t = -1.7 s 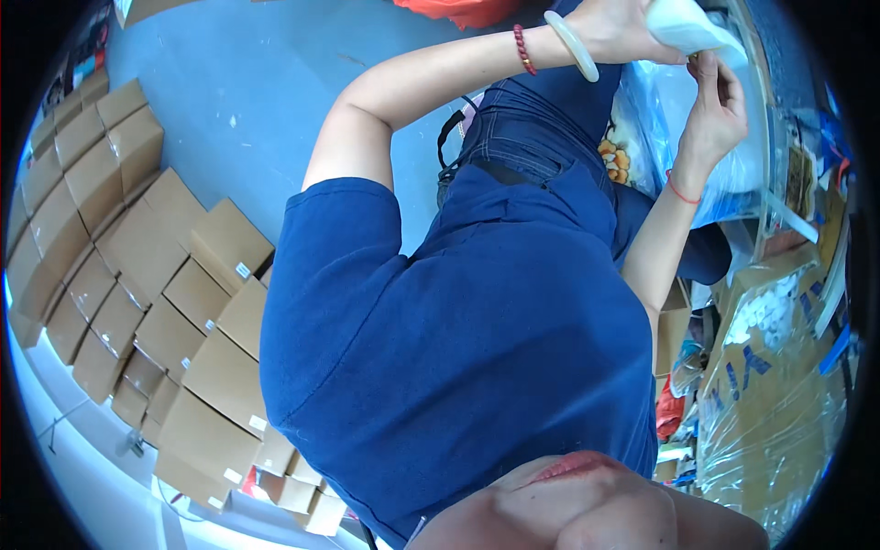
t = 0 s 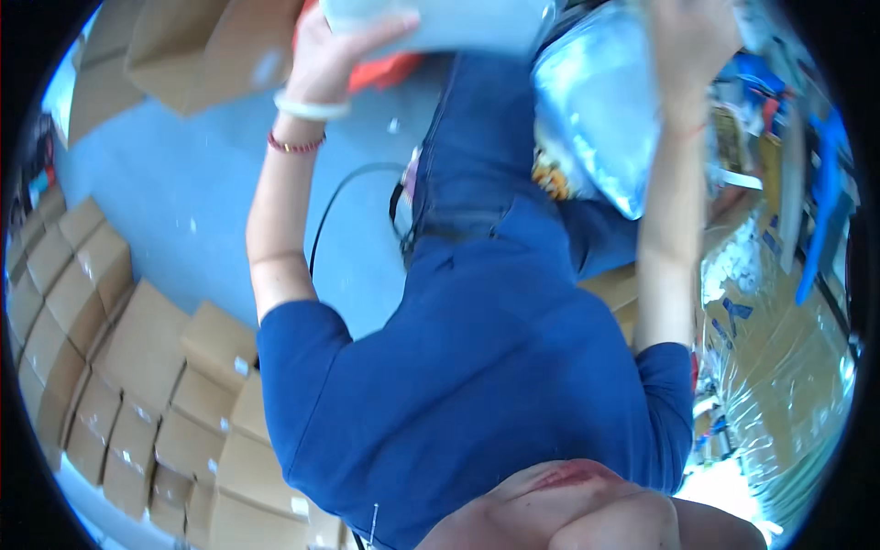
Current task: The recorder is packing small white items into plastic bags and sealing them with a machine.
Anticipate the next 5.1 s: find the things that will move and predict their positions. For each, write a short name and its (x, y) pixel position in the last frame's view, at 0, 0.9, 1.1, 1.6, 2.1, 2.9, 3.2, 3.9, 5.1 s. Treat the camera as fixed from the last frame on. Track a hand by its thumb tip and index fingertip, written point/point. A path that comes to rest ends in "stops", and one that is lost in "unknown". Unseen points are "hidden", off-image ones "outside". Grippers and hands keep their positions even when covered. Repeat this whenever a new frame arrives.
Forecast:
stack of clear plastic bags: (440, 22) (738, 21) stops
small clear plastic bag: hidden hidden hidden hidden (632, 5) (690, 159) (669, 160) (683, 135) hidden
small white item: hidden hidden hidden hidden (714, 239) (740, 207) (722, 180) hidden hidden

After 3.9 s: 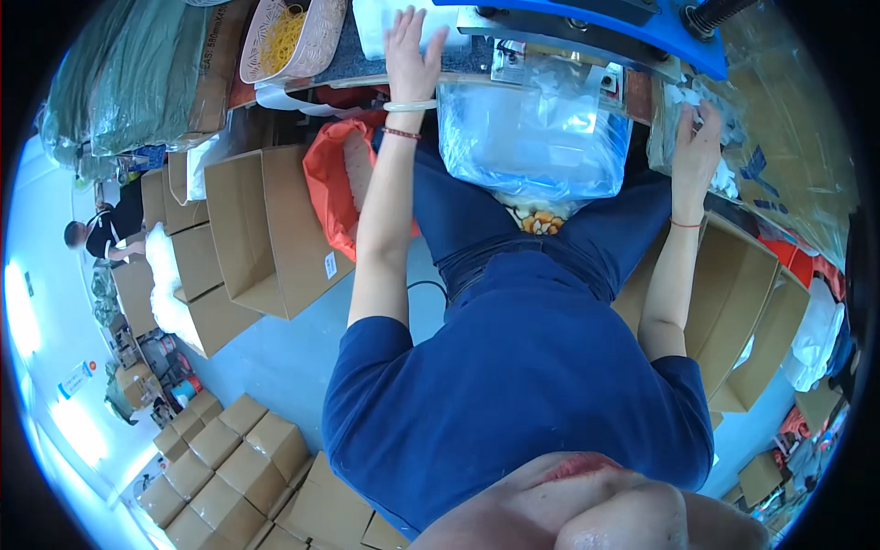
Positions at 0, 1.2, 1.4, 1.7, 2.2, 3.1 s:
small clear plastic bag: hidden hidden hidden (436, 61) (536, 102) (565, 96)
small white item: hidden hidden hidden (686, 112) (573, 96) hidden
left hand: (457, 46)/(442, 28) (551, 86)/(563, 91) (522, 76)/(524, 75) (449, 80)/(446, 62) (500, 115)/(500, 103) (463, 50)/(441, 24)
right hand: (687, 112)/(698, 108) (673, 107)/(673, 89) (675, 108)/(675, 89) (680, 120)/(686, 104) (574, 110)/(576, 85) (678, 104)/(676, 84)

